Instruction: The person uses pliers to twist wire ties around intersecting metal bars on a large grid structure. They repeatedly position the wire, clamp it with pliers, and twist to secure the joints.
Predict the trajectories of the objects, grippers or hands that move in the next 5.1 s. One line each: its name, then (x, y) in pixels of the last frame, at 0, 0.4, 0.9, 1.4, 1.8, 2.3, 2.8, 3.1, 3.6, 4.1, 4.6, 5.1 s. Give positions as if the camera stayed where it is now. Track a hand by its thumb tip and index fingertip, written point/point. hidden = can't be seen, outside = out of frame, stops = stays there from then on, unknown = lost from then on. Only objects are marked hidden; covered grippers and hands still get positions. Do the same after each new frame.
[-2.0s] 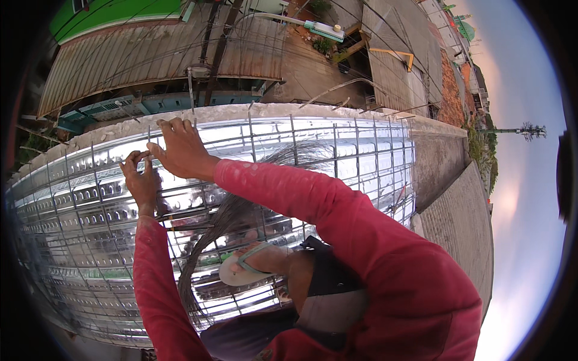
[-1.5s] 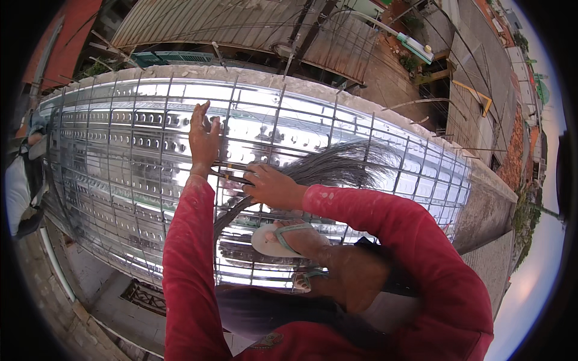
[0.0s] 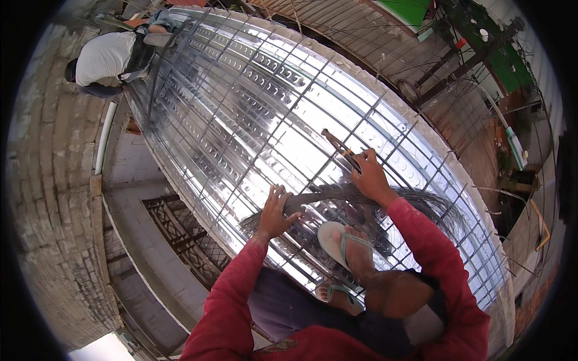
long-handled pliers: (341, 149) (361, 156) (429, 251) (456, 274) (474, 232) (433, 245) (280, 94) (308, 155) (292, 154) (338, 128) (336, 114) (354, 123)
left hand: (300, 215)/(291, 194) (290, 222)/(278, 197) (229, 321)/(226, 309) (181, 326)/(186, 310) (161, 344)/(165, 332) (106, 233)/(115, 230) (95, 118)/(102, 120) (113, 95)/(121, 96) (141, 51)/(151, 43) (256, 66)/(275, 51) (303, 76)/(325, 63) (309, 73)/(325, 68)
right hand: (356, 171)/(354, 157) (364, 182)/(364, 178) (427, 272)/(428, 273) (452, 300)/(451, 298) (473, 269)/(469, 263) (415, 275)/(412, 273) (189, 157)/(255, 171) (215, 228)/(254, 227) (248, 182)/(272, 191) (336, 149)/(342, 140) (339, 131)/(344, 120) (357, 140)/(361, 132)

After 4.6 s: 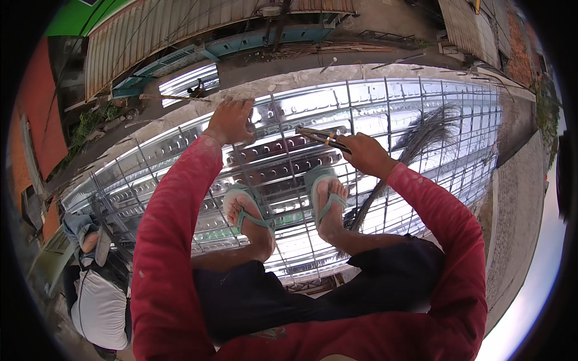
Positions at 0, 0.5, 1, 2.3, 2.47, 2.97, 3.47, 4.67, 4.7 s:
long-handled pliers: (323, 138) (340, 128) (351, 120) (351, 126) (380, 139) (391, 107) (386, 105) (385, 113) (385, 112)
left hand: (249, 131)/(251, 98) (249, 122)/(253, 101) (253, 119)/(255, 106) (300, 109)/(309, 100) (298, 108)/(306, 101) (298, 109)/(302, 103) (300, 107)/(306, 104) (337, 108)/(341, 101) (338, 108)/(343, 101)
right hand: (345, 152)/(335, 137) (361, 143)/(354, 131) (369, 124)/(370, 122) (370, 142)/(366, 128) (397, 155)/(389, 142) (402, 125)/(399, 116) (397, 121)/(393, 112) (398, 132)/(391, 125) (398, 130)/(391, 123)

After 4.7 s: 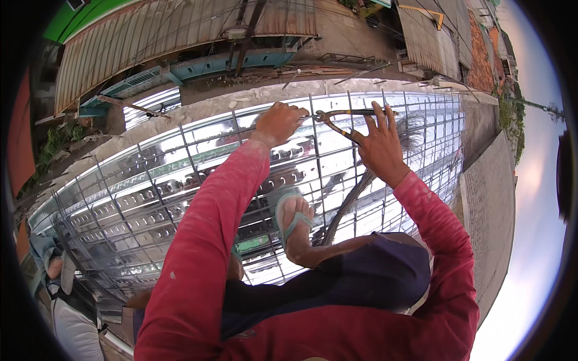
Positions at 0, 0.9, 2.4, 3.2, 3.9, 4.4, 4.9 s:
long-handled pliers: (349, 123) (342, 127) (336, 115) (334, 123) (338, 121) (343, 126) (345, 138)
right hand: (362, 140)/(355, 133) (360, 143)/(355, 134) (360, 133)/(362, 113) (352, 139)/(359, 131) (348, 144)/(358, 134) (346, 149)/(359, 136) (348, 142)/(337, 157)

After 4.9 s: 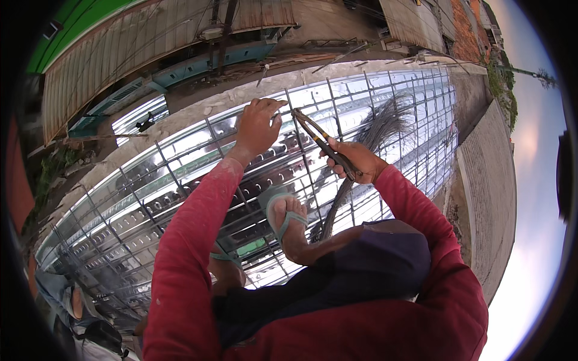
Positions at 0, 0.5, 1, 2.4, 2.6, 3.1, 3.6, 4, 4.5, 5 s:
long-handled pliers: (323, 141) (315, 151) (319, 140) (315, 170) stops
short piece of thin tie wire: hidden hidden hidden (227, 130) (232, 128) (239, 130) (233, 127) (225, 132) (226, 143) (227, 134)
left hand: (279, 114)/(284, 104) (291, 122)/(297, 120) (251, 124)/(264, 132) (228, 153)/(223, 149) (225, 150)/(223, 151) (228, 145)/(227, 148) (229, 142)/(227, 144) (222, 144)/(215, 139) (227, 153)/(222, 146) (224, 133)/(220, 133)
right hand: (333, 137)/(324, 154) (326, 155)/(305, 158) (325, 158)/(317, 147) (239, 113)/(238, 113) (246, 109)/(247, 109) (251, 115)/(252, 113) (239, 117)/(241, 114) (228, 127)/(230, 126) (232, 130)/(237, 129) (234, 152)/(237, 148)

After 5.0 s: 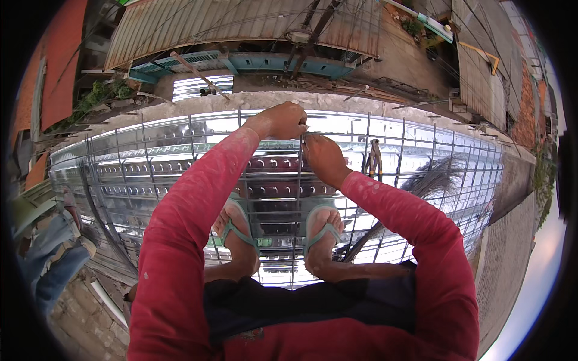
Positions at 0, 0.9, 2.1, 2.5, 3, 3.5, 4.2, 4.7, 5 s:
long-handled pliers: (373, 164) (373, 164) (373, 164) (373, 164) (373, 164) (373, 166) (360, 160) (338, 137) (330, 139)
left hand: (303, 129)/(297, 128) (301, 142)/(302, 132) (303, 133)/(303, 128) (304, 135)/(305, 128) (310, 142)/(308, 132) (312, 137)/(306, 134) (297, 136)/(302, 132) stops
right hand: (304, 150)/(306, 148) (305, 131)/(305, 141) (316, 135)/(299, 118) (319, 131)/(317, 128) (353, 156)/(358, 138) (372, 186)/(381, 172) (377, 187)/(372, 171) (362, 159)/(354, 151) (361, 157)/(352, 148)

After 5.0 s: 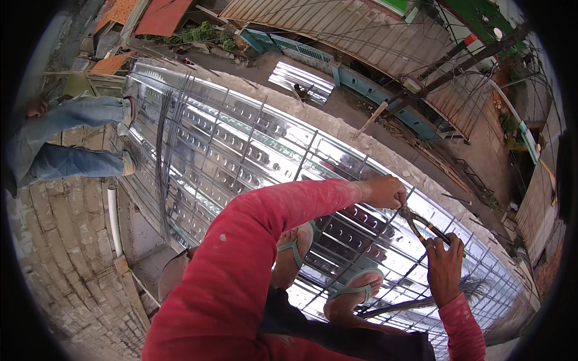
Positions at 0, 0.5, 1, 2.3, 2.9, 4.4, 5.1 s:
long-handled pliers: (424, 229) (414, 247) (419, 247) (403, 255) (407, 255) (419, 270) (419, 270)
left hand: (396, 207)/(399, 204) (407, 239)/(428, 224) (421, 249)/(425, 242) (412, 260)/(416, 254) (410, 259)/(415, 254) (402, 252)/(411, 243) (411, 294)/(418, 282)
right hand: (433, 252)/(432, 242) (422, 250)/(414, 255) (417, 262)/(425, 257) (421, 260)/(401, 275) (418, 264)/(403, 278) (443, 305)/(444, 305) (418, 300)/(414, 297)

